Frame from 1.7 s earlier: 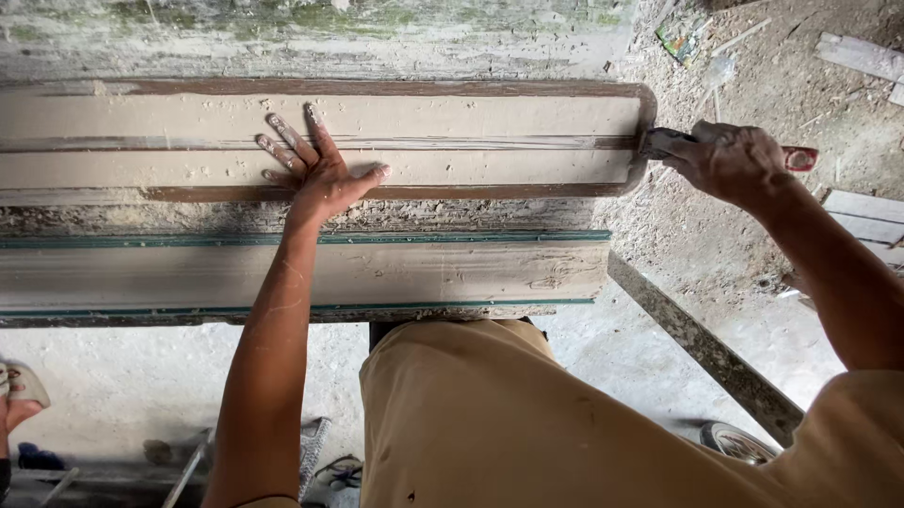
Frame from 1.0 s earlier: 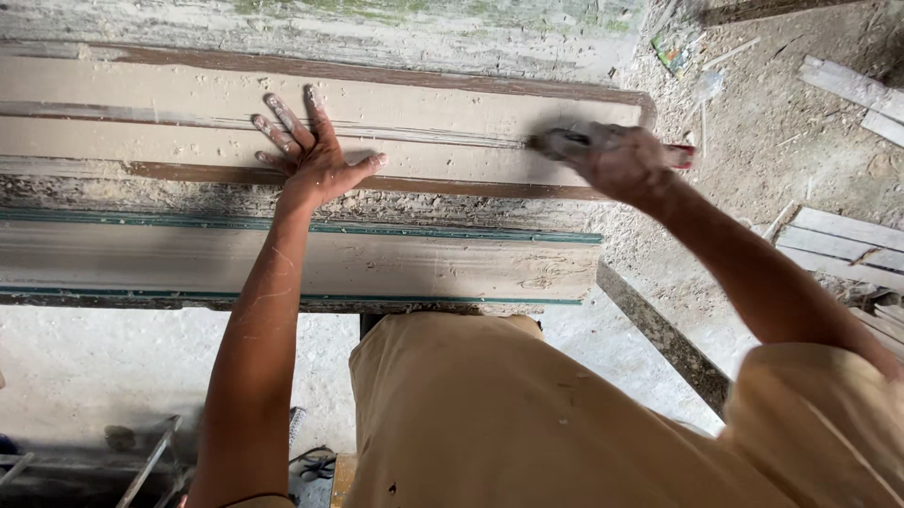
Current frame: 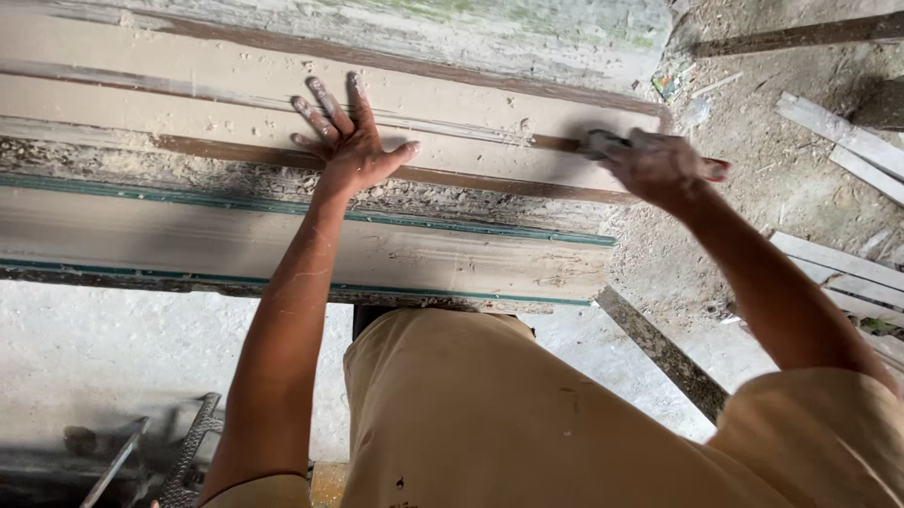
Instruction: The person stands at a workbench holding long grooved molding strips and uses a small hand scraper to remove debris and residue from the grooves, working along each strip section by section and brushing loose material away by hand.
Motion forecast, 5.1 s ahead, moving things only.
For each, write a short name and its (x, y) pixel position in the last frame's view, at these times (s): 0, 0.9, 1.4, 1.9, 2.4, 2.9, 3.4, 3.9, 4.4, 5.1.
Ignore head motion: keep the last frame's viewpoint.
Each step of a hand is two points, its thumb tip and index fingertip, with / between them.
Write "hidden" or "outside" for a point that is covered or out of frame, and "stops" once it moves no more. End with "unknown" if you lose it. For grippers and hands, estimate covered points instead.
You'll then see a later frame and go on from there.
small hand scraper with red and black handle: (650, 157) (627, 154) (577, 147) (554, 138) (506, 130) (455, 117) (397, 115) (436, 124) (402, 121) (377, 118)
left hand: (417, 147)/(347, 81) (421, 144)/(357, 77) (411, 145)/(356, 76) (300, 82)/(203, 48) (272, 86)/(194, 55) (262, 75)/(208, 55) (190, 51)/(111, 32) (209, 57)/(154, 35) (214, 63)/(170, 41) (213, 69)/(149, 42)
right hand: (598, 164)/(587, 129) (571, 160)/(544, 137) (517, 141)/(484, 123) (503, 140)/(472, 122) (447, 133)/(429, 112) (403, 114)/(379, 103) (357, 105)/(331, 95) (391, 121)/(370, 107) (352, 115)/(319, 103) (343, 126)/(333, 108)

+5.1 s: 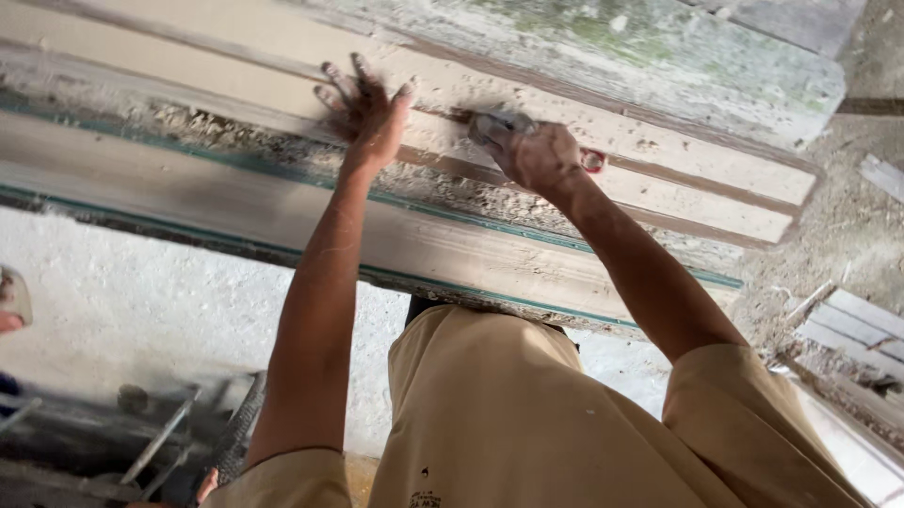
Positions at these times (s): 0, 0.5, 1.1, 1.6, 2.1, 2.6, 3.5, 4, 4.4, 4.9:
small hand scraper with red and black handle: (534, 144) (606, 158) (674, 181) (621, 158) (647, 166) (667, 171) (569, 153) (509, 125) (459, 93) (367, 77)
left hand: (408, 85)/(350, 53) (399, 89)/(345, 64) (387, 85)/(344, 60) (384, 88)/(334, 59) (390, 88)/(340, 63) (395, 88)/(335, 57) (260, 64)/(180, 30) (254, 43)/(192, 33) (248, 43)/(211, 43) (243, 32)/(207, 29)
right hand: (502, 148)/(491, 129) (595, 155)/(543, 150) (661, 185)/(616, 176) (615, 161)/(561, 158) (625, 162)/(569, 159) (628, 174)/(583, 159) (529, 149)/(509, 125) (473, 135)/(456, 108) (420, 104)/(402, 88) (330, 74)/(286, 68)

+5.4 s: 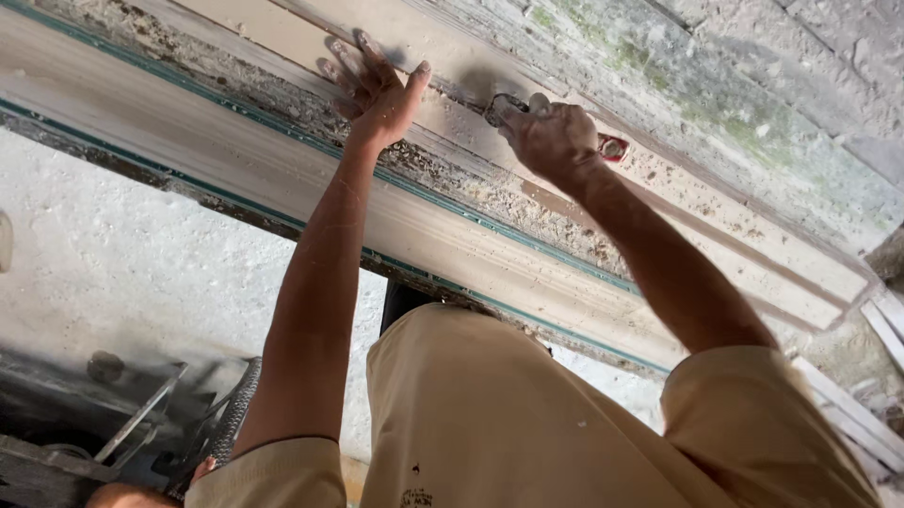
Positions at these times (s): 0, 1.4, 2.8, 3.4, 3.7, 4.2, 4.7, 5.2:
small hand scraper with red and black handle: (555, 128) (583, 153) (469, 69) (397, 63) (385, 71) (431, 125) (530, 176) (528, 180)
left hand: (423, 60)/(367, 35) (426, 61)/(374, 42) outside outside outside (304, 9)/(264, 8) (297, 15)/(251, 5) (282, 11)/outside
right hand: (520, 126)/(501, 99) (526, 150)/(507, 123) (423, 88)/(407, 57) (356, 46)/(310, 31) (325, 65)/(336, 47) (401, 100)/(400, 72) (520, 148)/(510, 131) (521, 159)/(526, 136)

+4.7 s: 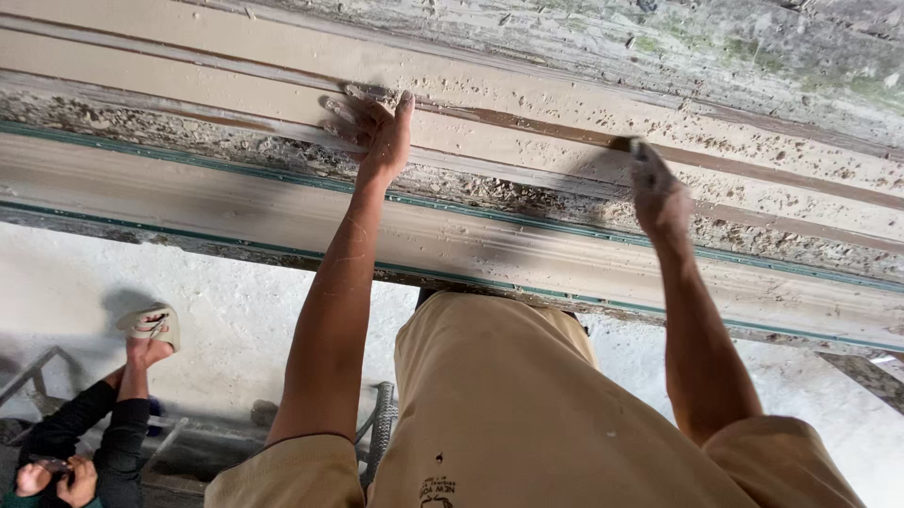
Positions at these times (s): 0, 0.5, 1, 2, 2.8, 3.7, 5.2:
small hand scraper with red and black handle: (650, 172) (648, 176) (656, 182) (503, 86) (670, 152) (701, 215) (598, 178)
left hand: (411, 88)/(361, 87) (399, 89)/(349, 86) (389, 85)/(342, 86) (394, 60)/(353, 62) (397, 79)/(354, 70) (491, 125)/(415, 95) (483, 104)/(419, 79)
right hand: (636, 149)/(618, 134) (638, 158)/(635, 135) (655, 156)/(637, 147) (467, 92)/(437, 77) (636, 148)/(639, 121) (657, 213)/(632, 195) (573, 180)/(537, 159)

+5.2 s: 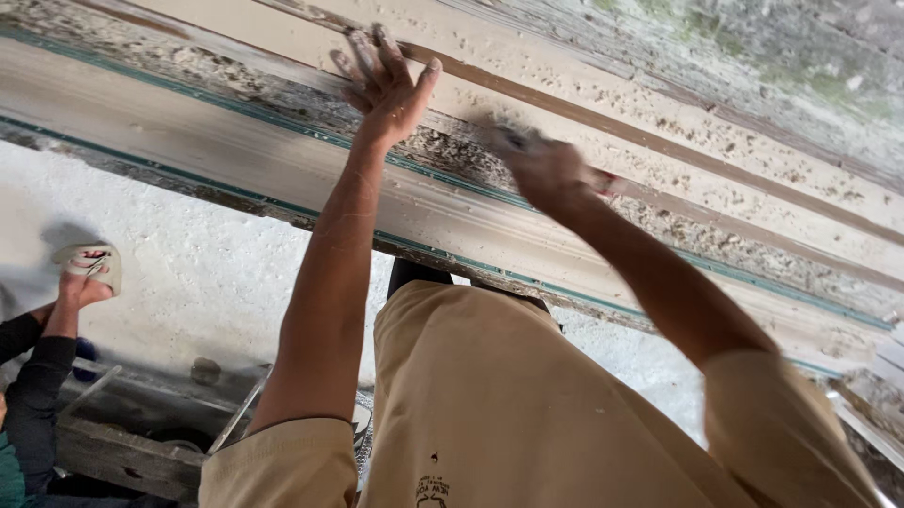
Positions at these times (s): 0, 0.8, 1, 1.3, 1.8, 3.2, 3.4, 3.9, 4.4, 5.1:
small hand scraper with red and black handle: (554, 159) (544, 169) (519, 160) (490, 140) (442, 115) (341, 59) (482, 115) (453, 106) (459, 116) (532, 138)
left hand: (440, 60)/(380, 26) (327, 27)/outside (322, 11)/outside (307, 0)/outside outside outside outside outside outside outside
right hand: (528, 158)/(494, 132) (505, 160)/(484, 136) (475, 149)/(463, 133) (440, 132)/(428, 116) (411, 105)/(379, 78) (311, 37)/(323, 12) (474, 85)/(466, 82) (440, 76)/(430, 67) (443, 94)/(434, 74) (515, 113)/(508, 100)

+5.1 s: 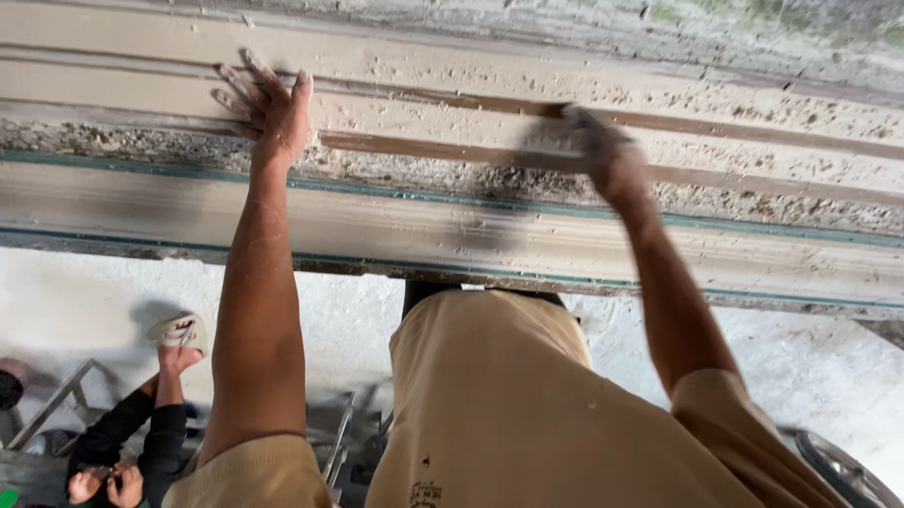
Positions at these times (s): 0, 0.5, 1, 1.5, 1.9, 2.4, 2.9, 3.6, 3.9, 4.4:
small hand scraper with red and black handle: (600, 140) (585, 139) (551, 109) (520, 90) (422, 76) (339, 66) (274, 62) (541, 141) (396, 117) (583, 144)
left hand: (309, 71)/(253, 56) (309, 73)/(253, 60) (312, 65)/(255, 51) (319, 60)/(273, 46) (280, 69)/(218, 33) (179, 25)/(145, 30) (160, 19)/(153, 34) (173, 34)/(156, 42) (158, 36)/(145, 43) (167, 38)/(133, 44)
right hand: (581, 120)/(568, 108) (560, 131)/(554, 115) (500, 110)/(487, 93) (465, 102)/(450, 79) (386, 87)/(344, 79) (298, 88)/(275, 50) (231, 73)/(213, 42) (515, 111)/(518, 95) (375, 115)/(378, 99) (567, 122)/(567, 109)

